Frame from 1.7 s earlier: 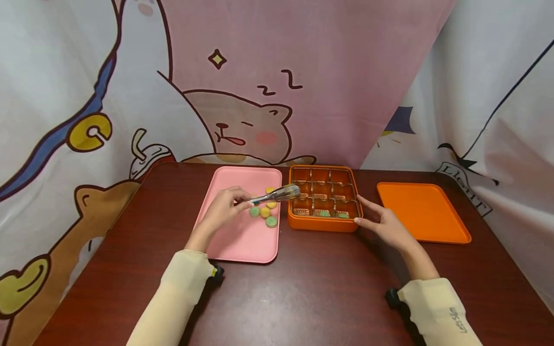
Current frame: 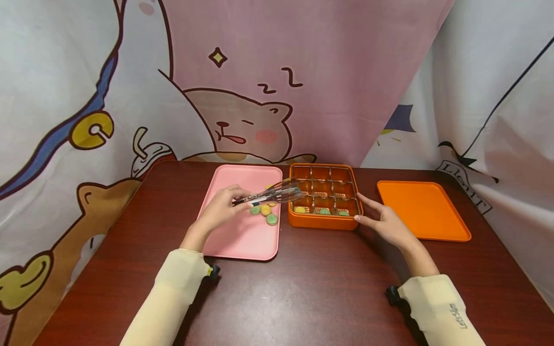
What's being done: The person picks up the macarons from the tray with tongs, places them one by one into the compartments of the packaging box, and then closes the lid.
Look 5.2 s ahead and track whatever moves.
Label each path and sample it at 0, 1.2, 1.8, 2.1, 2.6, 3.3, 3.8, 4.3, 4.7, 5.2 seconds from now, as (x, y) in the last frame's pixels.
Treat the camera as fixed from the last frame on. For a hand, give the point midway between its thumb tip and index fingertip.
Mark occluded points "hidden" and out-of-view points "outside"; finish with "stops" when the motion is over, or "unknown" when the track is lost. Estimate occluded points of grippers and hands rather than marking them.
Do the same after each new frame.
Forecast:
metal tongs: (270, 194) (230, 210) (232, 210) (231, 209) (234, 202) (244, 196) (252, 192) (264, 188) (278, 184) (296, 182)
green macaron: (255, 210) (255, 210) (253, 207) (252, 206) (254, 198) (264, 192) (273, 187) (286, 183) (298, 179) (317, 178)
left hand: (258, 201) (219, 216) (217, 216) (216, 215) (219, 209) (231, 202) (239, 198) (252, 193) (264, 190) (282, 188)

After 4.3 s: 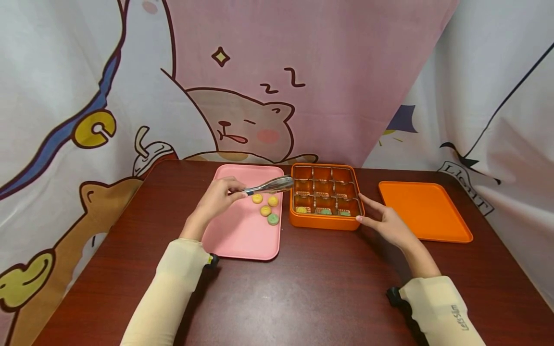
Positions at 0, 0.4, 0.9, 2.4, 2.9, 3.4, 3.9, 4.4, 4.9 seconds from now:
metal tongs: (266, 187) (279, 184) (298, 182) (328, 185) (328, 185) (324, 182) (313, 179) (286, 184) (261, 198)
green macaron: (287, 183) (300, 179) (318, 178) (347, 184) (342, 196) stops
left hand: (254, 193) (266, 189) (284, 188) (315, 188) (316, 189) (313, 186) (302, 185) (275, 190) (252, 203)

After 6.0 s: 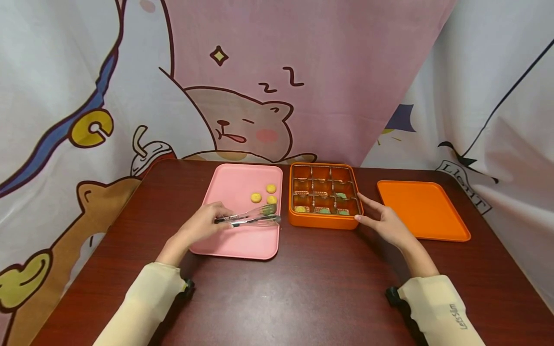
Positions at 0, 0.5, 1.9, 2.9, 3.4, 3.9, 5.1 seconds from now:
metal tongs: (248, 217) (249, 221) (266, 193) (294, 182) (303, 181) (306, 184) (296, 182)
green macaron: (272, 219) (271, 218) (287, 190) (315, 177) (323, 178) (325, 181) (323, 196)
left hand: (238, 223) (235, 225) (252, 199) (281, 188) (290, 189) (293, 190) (286, 189)

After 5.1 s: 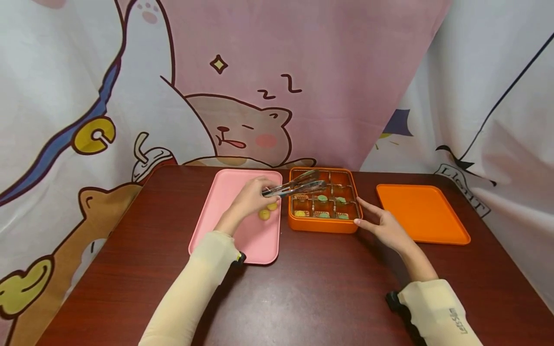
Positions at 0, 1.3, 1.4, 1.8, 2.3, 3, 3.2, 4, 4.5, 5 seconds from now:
metal tongs: (295, 186) (240, 211) (240, 213) (241, 217) (242, 218) (253, 197) (261, 192) (280, 190) (282, 189) (277, 187)
yellow macaron: (264, 214) (264, 214) (264, 214) (264, 214) (264, 216) (276, 193) (284, 188) (302, 186) (301, 199) (301, 199)
left hand: (285, 193) (229, 217) (229, 220) (229, 223) (230, 224) (244, 204) (252, 199) (270, 196) stops

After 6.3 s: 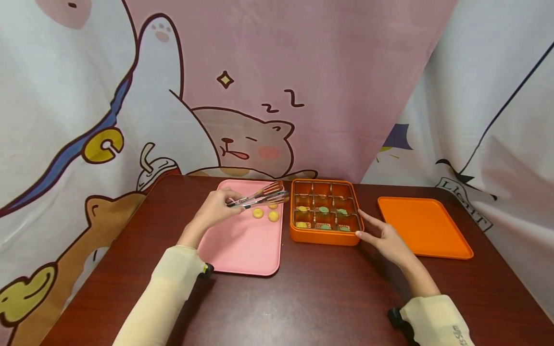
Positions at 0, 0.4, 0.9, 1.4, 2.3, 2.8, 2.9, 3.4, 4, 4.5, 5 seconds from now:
metal tongs: (258, 198) (249, 199) (241, 206) (236, 210) (237, 215) (238, 215) (238, 215) (237, 210) (244, 203) (253, 198) (263, 195)
yellow macaron: (258, 213) (258, 213) (258, 213) (258, 213) (258, 213) (257, 210) (257, 210) (257, 204) (264, 196) (273, 192) (283, 188)
left hand: (249, 205) (240, 208) (232, 213) (227, 217) (228, 221) (229, 221) (229, 221) (228, 217) (234, 209) (244, 204) (256, 201)

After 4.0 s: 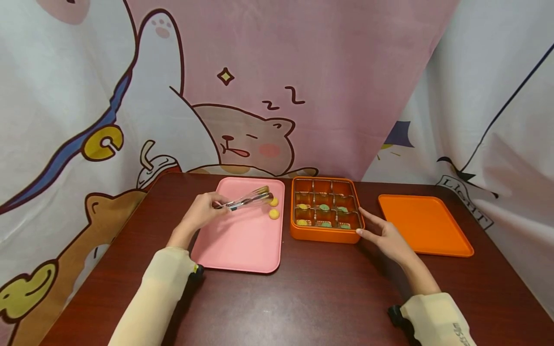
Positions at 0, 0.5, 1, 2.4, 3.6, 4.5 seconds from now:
metal tongs: (245, 201) (254, 196) (263, 193) (304, 183) (325, 184) (321, 183)
yellow macaron: (265, 194) (274, 190) (283, 186) (324, 179) (343, 180) (340, 194)
left hand: (235, 207) (244, 202) (256, 199) (295, 190) (317, 191) (313, 190)

